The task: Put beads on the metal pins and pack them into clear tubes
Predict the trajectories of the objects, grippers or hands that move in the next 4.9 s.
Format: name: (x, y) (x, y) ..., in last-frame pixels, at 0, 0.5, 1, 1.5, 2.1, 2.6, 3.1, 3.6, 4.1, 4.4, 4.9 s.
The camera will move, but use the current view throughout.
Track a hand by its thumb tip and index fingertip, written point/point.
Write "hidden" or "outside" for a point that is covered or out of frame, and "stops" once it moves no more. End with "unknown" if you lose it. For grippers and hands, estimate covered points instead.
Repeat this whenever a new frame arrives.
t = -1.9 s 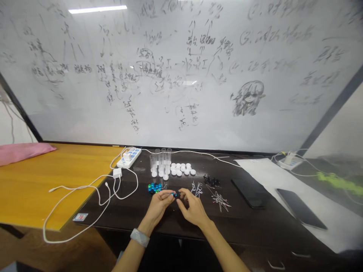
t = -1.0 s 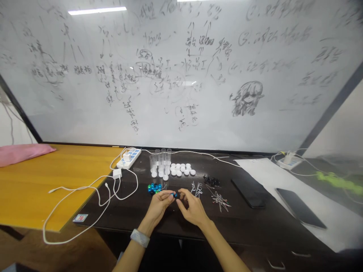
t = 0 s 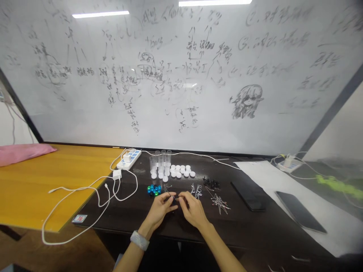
blue bead on a metal pin: (175, 199) (177, 200) (181, 197) (183, 196) (180, 186) (176, 194) (175, 194) (173, 197) (172, 199) (170, 198) (167, 199)
clear plastic tube: hidden hidden (161, 171) (163, 173) (172, 190) (171, 195) stops
left hand: (174, 197)/(176, 194) (177, 195)/(179, 195) (169, 176)/(166, 170) (170, 172)/(168, 171) (178, 192)/(176, 184) (177, 198)/(177, 187) (176, 198)/(176, 189) (177, 200)/(178, 190) (179, 202)/(179, 192) (177, 200)/(176, 188) (177, 199)/(177, 188)
right hand: (181, 199)/(179, 197) (183, 195)/(181, 187) (184, 193)/(182, 194) (186, 191)/(184, 193) (185, 182)/(185, 182) (182, 189)/(179, 187) (185, 193)/(182, 192) (186, 193)/(183, 193) (183, 196)/(180, 198) (184, 193)/(181, 192) (180, 196)/(177, 194)

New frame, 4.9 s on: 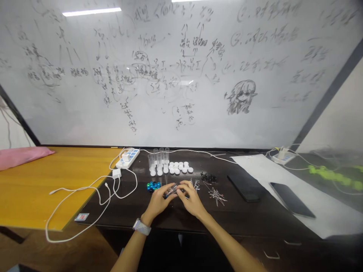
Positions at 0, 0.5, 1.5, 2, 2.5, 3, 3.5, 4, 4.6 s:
white tube cap: (191, 169) (191, 169) (191, 169) (191, 169) (189, 170) (182, 188) (180, 186) stops
small metal hex key: (187, 198) (187, 198) (179, 189) (176, 189) hidden hidden hidden hidden hidden
right hand: (178, 190)/(175, 189) (186, 178)/(179, 183) (189, 187)/(183, 189) (183, 181)/(182, 181) (190, 172)/(189, 172) (184, 192)/(183, 185) (183, 189)/(179, 182) (179, 187)/(175, 184) (177, 190)/(175, 184)

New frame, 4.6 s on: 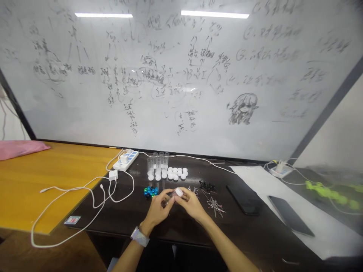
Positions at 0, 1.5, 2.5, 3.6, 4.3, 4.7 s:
clear plastic tube: (173, 195) (194, 164) stops
white tube cap: (179, 192) (195, 157) stops
straight metal pin: hidden hidden hidden hidden (179, 181) (173, 188)
left hand: (174, 198)/(175, 191) (151, 187)/(154, 188) (172, 195)/(174, 191) (170, 189)/(171, 187) (171, 192)/(172, 188) (174, 195)/(173, 192)
right hand: (176, 197)/(174, 190) (180, 175)/(180, 172) (172, 194)/(171, 191) (202, 195)/(202, 193) (180, 180)/(178, 181) (174, 185)/(172, 185)

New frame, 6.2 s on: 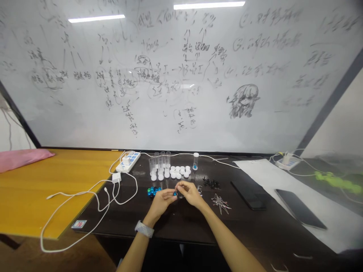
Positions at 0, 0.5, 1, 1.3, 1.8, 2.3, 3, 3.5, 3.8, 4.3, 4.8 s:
right hand: (177, 186)/(176, 189) (177, 188)/(176, 191) (186, 191)/(184, 192) (179, 214)/(176, 216) (177, 214)/(175, 216) (180, 194)/(179, 199) (180, 192)/(178, 195) (180, 192)/(179, 196) (179, 192)/(178, 196) stops

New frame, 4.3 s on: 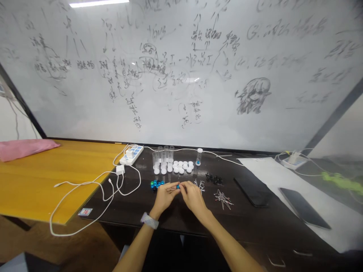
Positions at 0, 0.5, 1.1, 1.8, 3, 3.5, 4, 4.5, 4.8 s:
right hand: (181, 185)/(179, 188) (181, 185)/(179, 189) (182, 186)/(180, 188) (185, 186)/(181, 189) (187, 184)/(184, 186) (190, 187)/(186, 187) (189, 190)/(188, 192) (180, 186)/(179, 187) (180, 185)/(179, 186)

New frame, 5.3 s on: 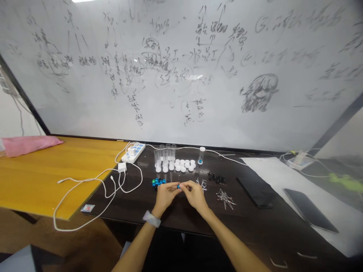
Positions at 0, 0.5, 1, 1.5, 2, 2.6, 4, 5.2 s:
small metal hex key: hidden hidden hidden hidden (194, 189) (186, 178) (182, 184) (183, 187)
right hand: (181, 184)/(179, 186) (182, 185)/(180, 188) (182, 185)/(179, 188) (194, 174)/(190, 175) (196, 188)/(195, 190) (186, 175)/(184, 178) (183, 183)/(180, 182) (185, 186)/(181, 188)

